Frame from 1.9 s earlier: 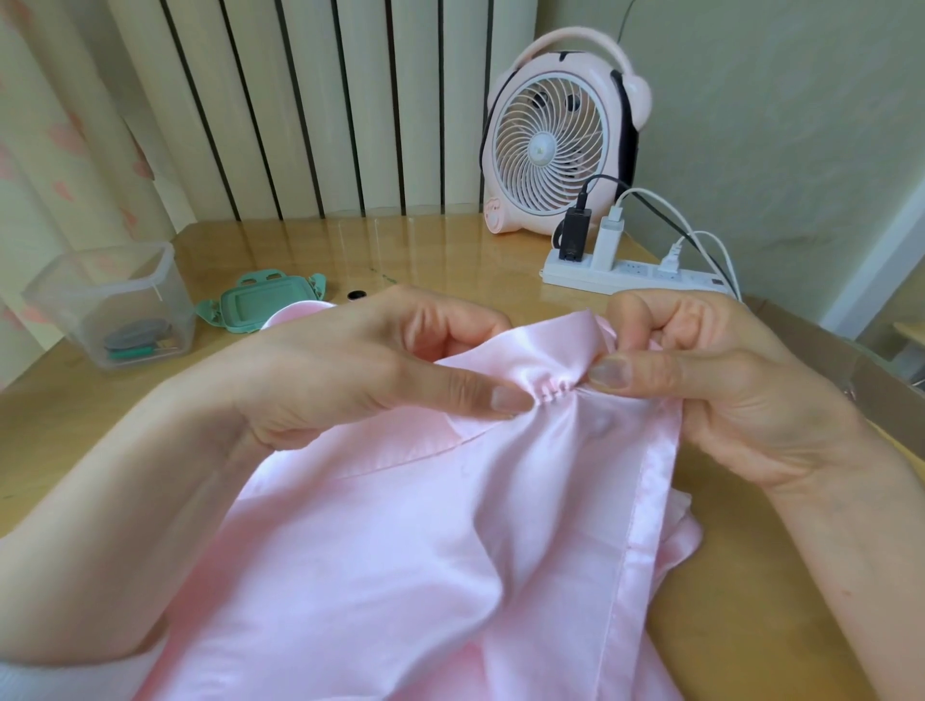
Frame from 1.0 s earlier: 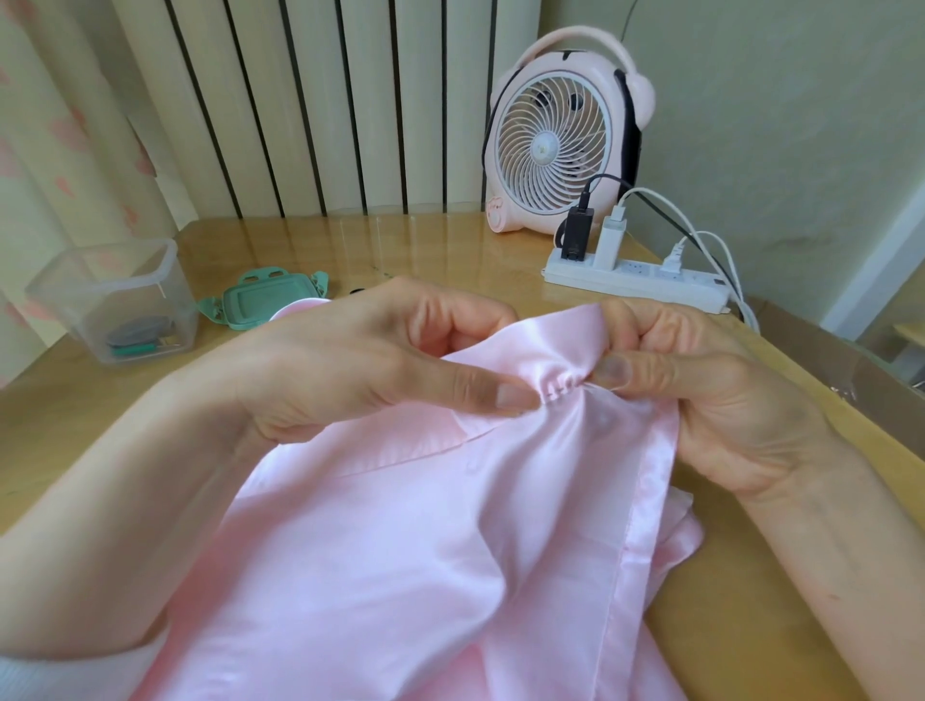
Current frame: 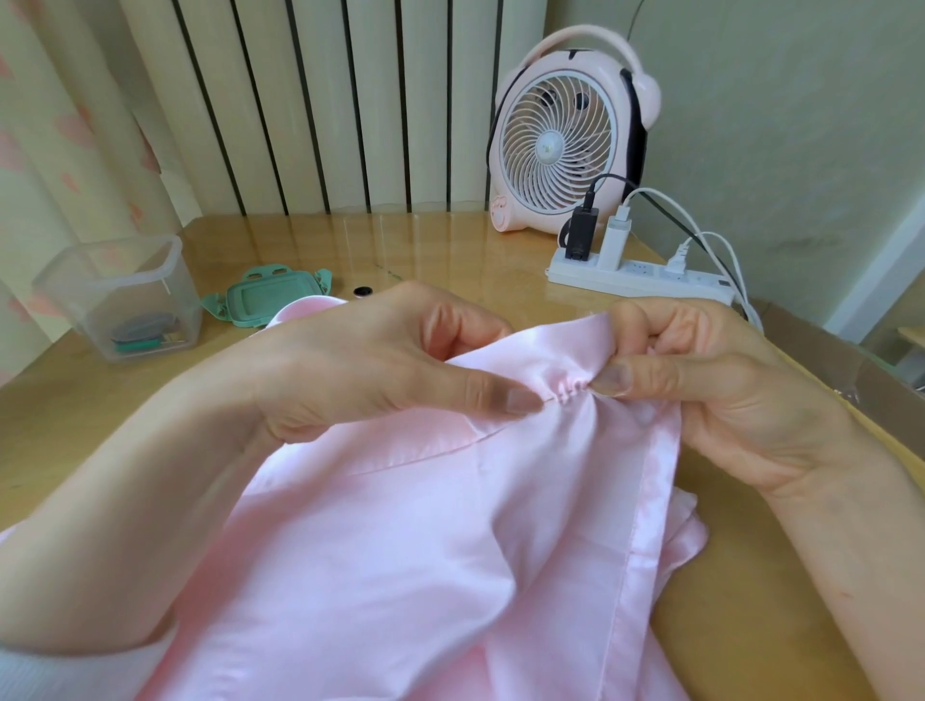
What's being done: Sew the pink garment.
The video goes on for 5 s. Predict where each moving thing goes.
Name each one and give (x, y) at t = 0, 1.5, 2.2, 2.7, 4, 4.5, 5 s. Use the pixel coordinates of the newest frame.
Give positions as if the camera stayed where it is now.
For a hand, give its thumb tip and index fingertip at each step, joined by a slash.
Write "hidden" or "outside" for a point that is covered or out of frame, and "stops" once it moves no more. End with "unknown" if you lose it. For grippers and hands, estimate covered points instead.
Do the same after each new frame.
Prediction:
pink satin garment: (460, 535) (452, 514) (451, 516) (450, 515) (455, 519) (456, 523) (450, 528)
sewing needle with thread: (568, 393) (541, 388) (555, 375) (539, 381) (560, 374) (565, 381) (561, 393)
left hand: (550, 427)/(516, 419) (546, 412)/(522, 419) (543, 397)/(496, 387) (531, 400)/(497, 408) (527, 395)/(505, 388) (526, 398)/(509, 384) (543, 406)/(530, 396)
right hand: (616, 394)/(639, 385) (550, 386)/(576, 375) (581, 382)/(619, 376) (555, 373)/(588, 371) (579, 397)/(637, 377) (592, 425)/(642, 377) (594, 397)/(620, 391)

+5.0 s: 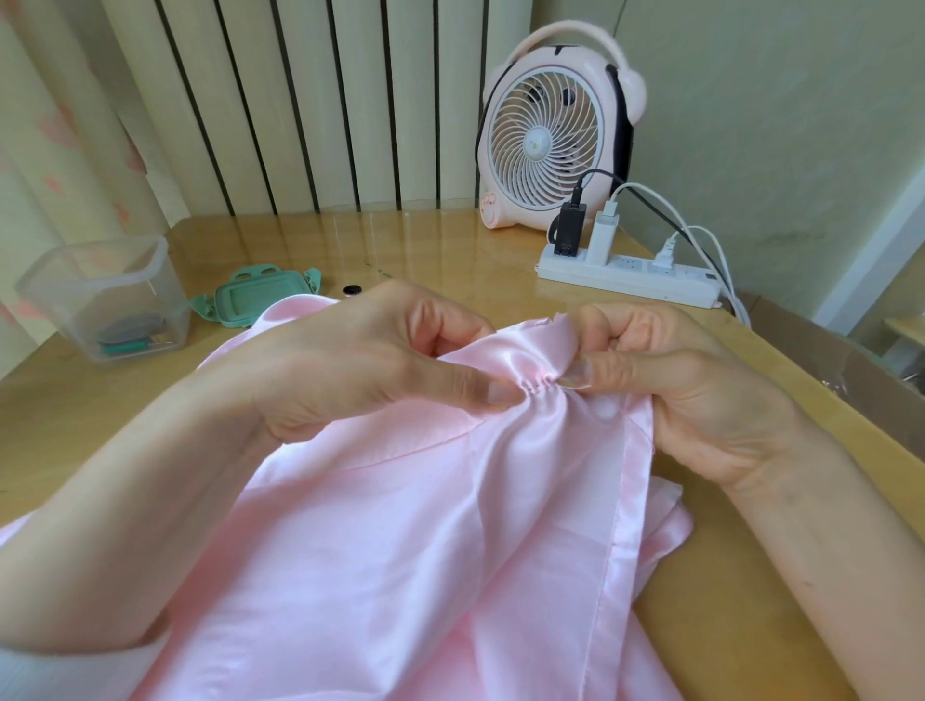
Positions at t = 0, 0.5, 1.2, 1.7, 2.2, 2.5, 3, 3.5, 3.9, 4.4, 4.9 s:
pink satin garment: (434, 520) (433, 521) (430, 512) (425, 511) (420, 509) (400, 517) (398, 505) (400, 502) stops
sewing needle with thread: (542, 386) (545, 369) (539, 362) (525, 376) (510, 390) (512, 420) (487, 367) (503, 373) (494, 358) (462, 323) (450, 316)
left hand: (524, 399)/(513, 390) (512, 393)/(517, 385) (527, 365)/(495, 356) unknown
right hand: (574, 388)/(599, 383) (579, 374)/(599, 368) (556, 380)/(583, 351) unknown

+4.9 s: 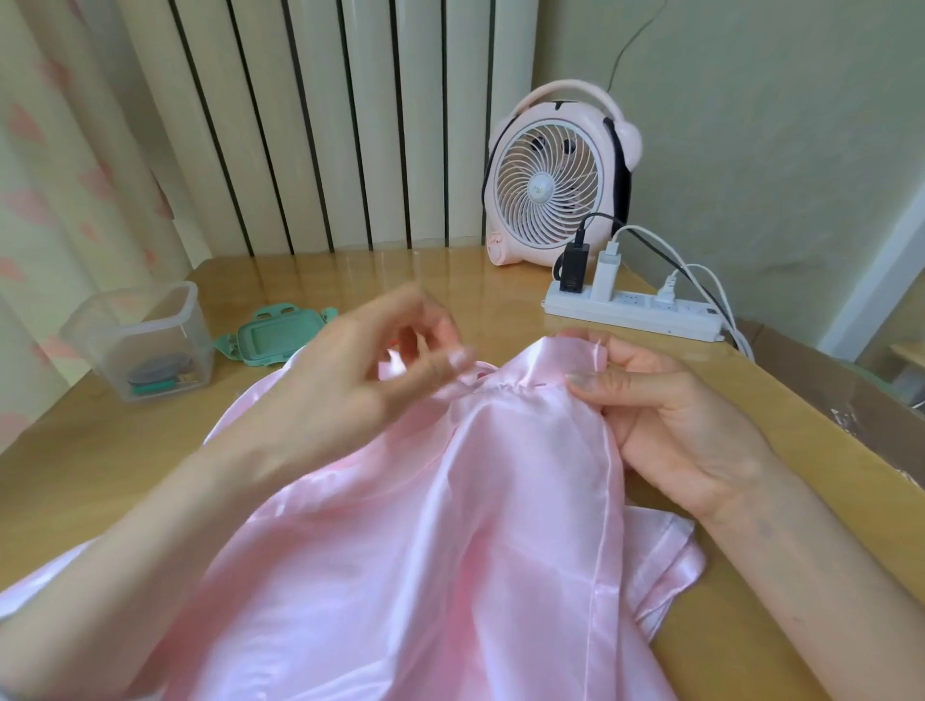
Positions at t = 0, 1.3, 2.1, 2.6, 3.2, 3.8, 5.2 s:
sewing needle with thread: (471, 367) (487, 401) (477, 386) (471, 378) (453, 340) (380, 303) (178, 198)
left hand: (479, 353)/(464, 358) (480, 403)/(479, 415) (446, 393)/(460, 400) (478, 375)/(462, 397) (445, 328)/(439, 345) (373, 265)/(373, 299) (192, 200)/(226, 239)
right hand: (561, 407)/(537, 343) (559, 401)/(541, 350) (547, 406)/(526, 395) (553, 402)/(563, 382) (594, 392)/(555, 369) (584, 399)/(548, 385) (567, 466)/(561, 411)

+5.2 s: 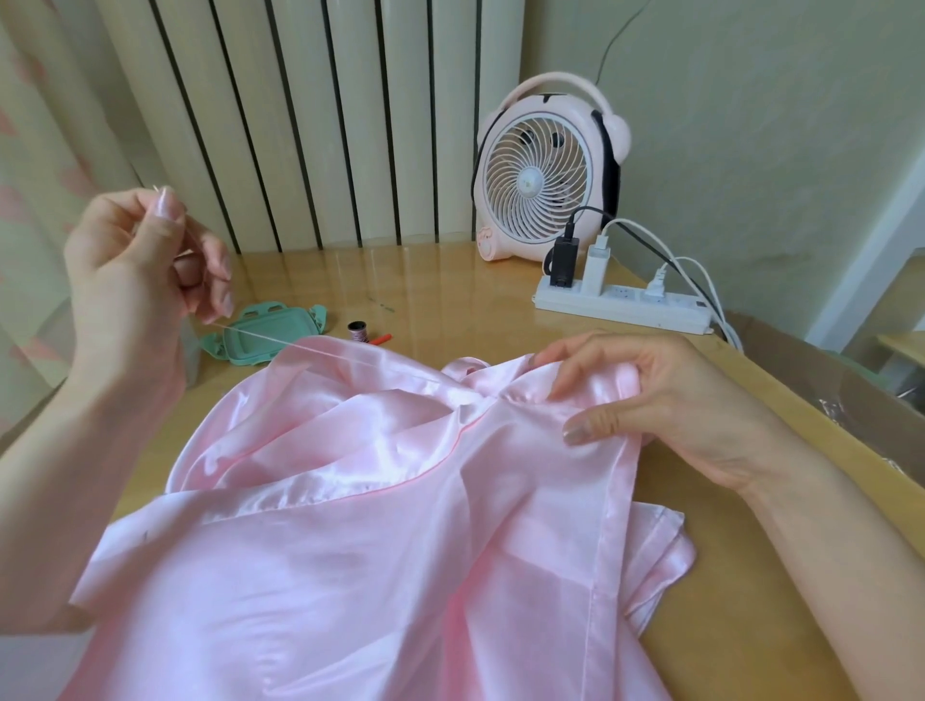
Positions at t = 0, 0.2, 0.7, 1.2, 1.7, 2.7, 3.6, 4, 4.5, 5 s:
pink satin garment: (412, 528) (414, 528) (411, 529) (412, 542) (416, 533) (404, 543) (383, 584) (378, 592) (369, 676) (408, 567)
sewing needle with thread: (155, 194) (156, 193) (195, 212) (435, 436) (336, 351) (99, 366) (98, 361) (94, 351) (520, 266) (662, 229)
left hand: (169, 195)/(206, 235) (169, 195)/(215, 236) (208, 213)/(219, 251) (442, 401)/(429, 424) (331, 323)/(341, 356) (122, 347)/(127, 366) (121, 369)/(112, 365) (115, 357)/(111, 353) (548, 262)/(541, 264) (474, 422)/(491, 388)
right hand: (555, 461)/(549, 406) (558, 432)/(557, 405) (543, 463)/(542, 425) (513, 488)/(521, 467) (549, 451)/(559, 437) (559, 444)/(566, 429) (566, 441)/(572, 429) (565, 447)/(570, 427) (524, 319)/(493, 291) (692, 236)/(661, 230)

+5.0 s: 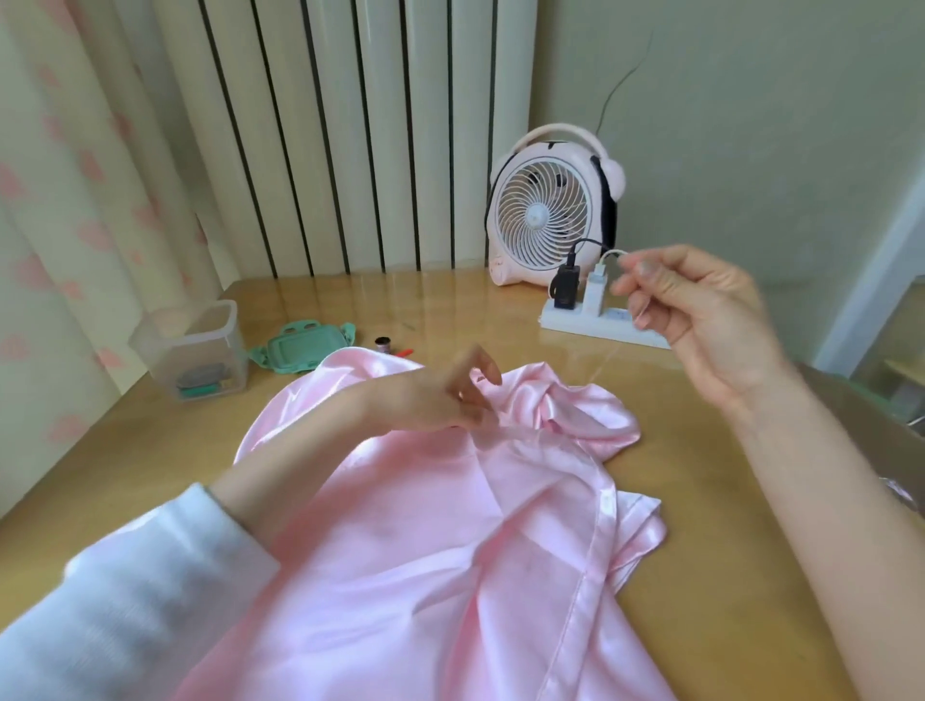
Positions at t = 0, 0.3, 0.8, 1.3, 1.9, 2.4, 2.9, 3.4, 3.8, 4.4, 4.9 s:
pink satin garment: (426, 535) (428, 519) (428, 519) (433, 512) (439, 510) (437, 511) (437, 511) (437, 511) (443, 510) (428, 510) (429, 495)
sewing needle with thread: (622, 263) (575, 273) (553, 385) (457, 364) (453, 360) (509, 389) (610, 354) (636, 288) (551, 370) (508, 378) (645, 274)
left hand: (482, 417)/(497, 390) (564, 434)/(584, 370) (478, 378)/(494, 402) (458, 362)/(481, 381) (455, 359)/(475, 381) (516, 389)/(522, 413) (480, 350)/(492, 376) (496, 393)/(500, 387) (480, 462)/(500, 433) (464, 475)/(484, 451) (453, 464)/(483, 438)
right hand: (641, 269)/(622, 264) (581, 281)/(576, 282) (555, 396)/(563, 393) (566, 436)/(553, 405) (586, 435)/(565, 403) (540, 409)/(513, 333) (615, 357)/(603, 365) (646, 299)/(655, 307) (550, 383)/(557, 385) (508, 378)/(518, 379) (636, 292)/(639, 294)

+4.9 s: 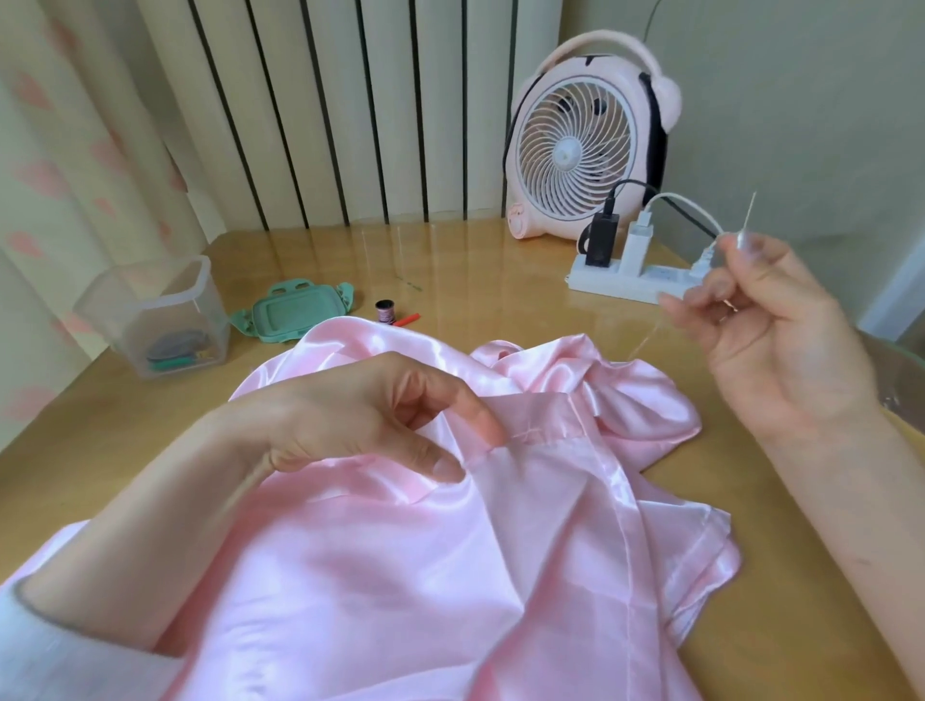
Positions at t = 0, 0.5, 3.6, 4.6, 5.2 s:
sewing needle with thread: (747, 217) (628, 299) (500, 458) (526, 437) (538, 425)
left hand: (473, 479)/(511, 441) (480, 462)/(499, 449) (481, 500)/(479, 429) (506, 449)/(519, 408) (496, 448)/(493, 435)
right hand: (728, 244)/(736, 247) (633, 297)/(609, 295) (509, 478)/(543, 469) (554, 484)/(571, 451) (588, 471)/(620, 435)

